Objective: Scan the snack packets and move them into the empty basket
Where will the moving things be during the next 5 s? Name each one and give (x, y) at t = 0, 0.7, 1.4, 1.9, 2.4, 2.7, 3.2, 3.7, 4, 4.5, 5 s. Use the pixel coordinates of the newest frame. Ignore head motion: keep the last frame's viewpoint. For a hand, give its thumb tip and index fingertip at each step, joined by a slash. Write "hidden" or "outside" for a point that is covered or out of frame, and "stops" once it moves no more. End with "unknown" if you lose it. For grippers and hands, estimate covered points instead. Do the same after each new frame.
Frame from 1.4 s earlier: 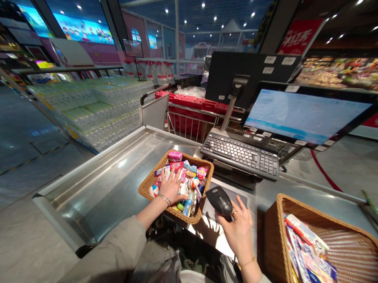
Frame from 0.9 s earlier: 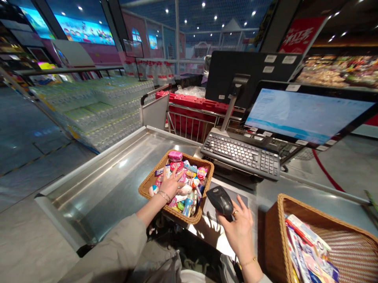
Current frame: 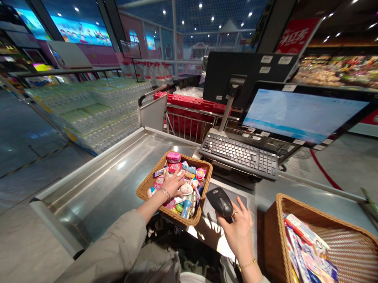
black barcode scanner: (220, 201) (223, 203) (232, 206) (241, 210) (249, 215) (250, 217) (250, 218) (248, 218) (247, 218) stops
egg-shaped candy: (187, 189) (190, 185) (200, 183) (210, 184) (223, 186) (228, 187) (229, 187) (228, 186) stops
left hand: (184, 195)/(187, 184) (187, 191)/(190, 179) (197, 189)/(200, 177) (207, 189)/(210, 178) (217, 191)/(224, 179) (222, 193)/(229, 180) (223, 192)/(230, 180) (222, 190)/(229, 180) (222, 189)/(229, 178) stops
right hand: (219, 213)/(221, 206) (223, 215)/(225, 208) (233, 220)/(234, 214) (242, 224)/(243, 217) (251, 230)/(251, 221) (252, 233)/(253, 222) (252, 233)/(253, 222) (251, 233)/(251, 220) (251, 234)/(250, 222) stops

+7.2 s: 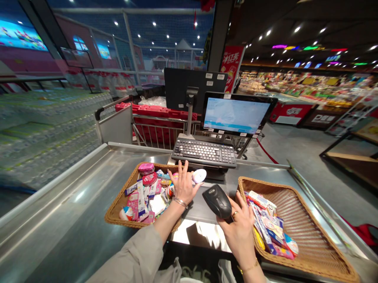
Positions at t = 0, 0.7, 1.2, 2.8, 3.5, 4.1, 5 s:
black barcode scanner: (217, 201) (233, 201) (245, 203) (293, 224) (306, 230) (247, 198) (205, 193)
egg-shaped candy: (199, 176) (206, 173) (217, 176) (253, 190) (275, 216) (275, 216) hidden
left hand: (200, 181)/(193, 174) (206, 179)/(201, 171) (212, 181)/(213, 170) (242, 188)/(252, 182) (250, 188)/(255, 176) (210, 182)/(209, 169) (169, 192)/(166, 181)
right hand: (219, 213)/(220, 205) (232, 212)/(237, 202) (243, 214)/(247, 205) (285, 232)/(292, 229) (296, 236)/(302, 237) (242, 207)/(247, 202) (202, 203)/(206, 198)

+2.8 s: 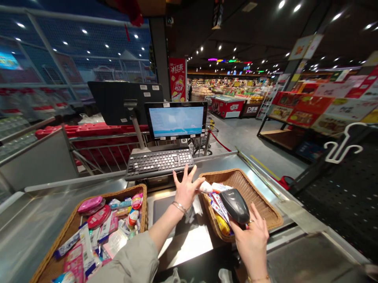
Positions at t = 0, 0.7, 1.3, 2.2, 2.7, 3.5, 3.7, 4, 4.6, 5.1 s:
black barcode scanner: (235, 205) (245, 205) (201, 197) (162, 210) (150, 216) (148, 212) (149, 210) (148, 210) (146, 212) (152, 211)
egg-shaped candy: (206, 187) (241, 228) stops
white and blue stick packet: (105, 228) (105, 228) (105, 228) (105, 228) (105, 228) (105, 228) (105, 228) (105, 228) (105, 228) (114, 232)
left hand: (198, 188)/(204, 180) (204, 186)/(205, 173) (167, 196)/(164, 181) (123, 227)/(117, 214) (105, 240)/(99, 231) (110, 233)/(102, 235) (108, 234)/(98, 234) (104, 242)/(95, 239) (113, 246)/(101, 251) (101, 240)/(108, 224)
right hand: (230, 217)/(236, 210) (239, 215)/(245, 213) (197, 209)/(203, 200) (158, 224)/(165, 214) (147, 229)/(154, 221) (144, 223)/(151, 214) (146, 221)/(152, 211) (145, 221)/(151, 213) (145, 223)/(150, 216) (150, 223)/(155, 214)

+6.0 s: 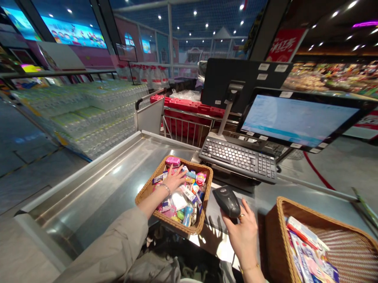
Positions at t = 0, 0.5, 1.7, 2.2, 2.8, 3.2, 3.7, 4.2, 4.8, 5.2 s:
black barcode scanner: (227, 202) (229, 205) (233, 209) (233, 207) (240, 210) (244, 212) (249, 214) (251, 215) (266, 220) (291, 233)
white and blue stick packet: (188, 193) (190, 191) (191, 183) (205, 179) (222, 181) (227, 182) (233, 182) (235, 183) (245, 186) (261, 192)
left hand: (184, 193)/(186, 183) (182, 192)/(185, 185) (184, 185)/(182, 183) (195, 182)/(194, 180) (211, 182)/(209, 181) (215, 182)/(215, 181) (220, 183)/(220, 181) (222, 182)/(222, 181) (232, 186)/(230, 184) (245, 189)/(243, 188)
right hand: (225, 212)/(227, 207) (226, 216)/(229, 211) (231, 220)/(235, 214) (234, 221)/(236, 216) (242, 224)/(243, 216) (247, 225)/(247, 219) (252, 227)/(252, 219) (254, 229)/(255, 221) (268, 235)/(269, 229) (291, 247)/(295, 239)

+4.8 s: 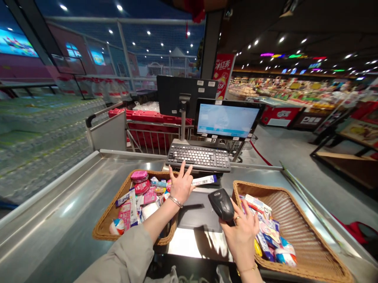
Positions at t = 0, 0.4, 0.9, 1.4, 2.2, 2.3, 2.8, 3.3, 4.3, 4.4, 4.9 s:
black barcode scanner: (221, 204) (238, 207) (254, 213) (270, 220) (301, 242) (302, 243) (267, 218) (223, 202) (187, 199) stops
white and blue stick packet: (204, 181) (216, 182) (227, 188) (238, 193) (262, 214) (262, 214) hidden hidden hidden hidden hidden
left hand: (194, 184)/(193, 183) (205, 184)/(203, 183) (214, 181)/(215, 183) (224, 182)/(226, 183) (260, 194)/(263, 194) (257, 191)/(263, 190) (222, 188)/(225, 180) (191, 193)/(194, 184) (144, 203)/(148, 190) (143, 204)/(148, 190) (149, 204)/(151, 195)
right hand: (224, 216)/(225, 211) (238, 218)/(241, 211) (251, 224)/(258, 218) (265, 229)/(272, 227) (291, 249)/(300, 251) (293, 250)/(302, 252) (263, 228)/(271, 222) (223, 213)/(227, 205) (188, 210)/(190, 207) (187, 209)/(189, 207) (187, 208)/(190, 204)

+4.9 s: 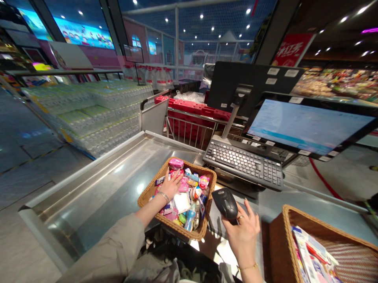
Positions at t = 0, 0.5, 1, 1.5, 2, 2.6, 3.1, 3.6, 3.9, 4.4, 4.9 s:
black barcode scanner: (226, 204) (226, 204) (230, 209) (237, 210) (237, 210) (237, 211) (247, 215) (251, 218) (253, 221) (254, 221) (256, 221)
pink snack packet: (184, 186) (184, 186) (188, 199) (188, 196) (188, 198) (197, 192) (216, 189) (226, 190) (230, 191) stops
left hand: (181, 191)/(184, 184) (184, 195)/(183, 195) (191, 207)/(193, 193) (183, 195)/(192, 187) (183, 194)/(191, 188) (194, 196)/(198, 183) (212, 195)/(214, 180) (222, 197)/(226, 181) (226, 197)/(230, 182) stops
right hand: (226, 214)/(228, 211) (227, 217)/(229, 212) (230, 221)/(233, 216) (236, 223)/(239, 219) (236, 222)/(240, 218) (237, 223)/(240, 219) (247, 228)/(250, 221) (252, 233)/(254, 226) (254, 236)/(256, 229) (256, 236)/(257, 229) (258, 236)/(259, 230)

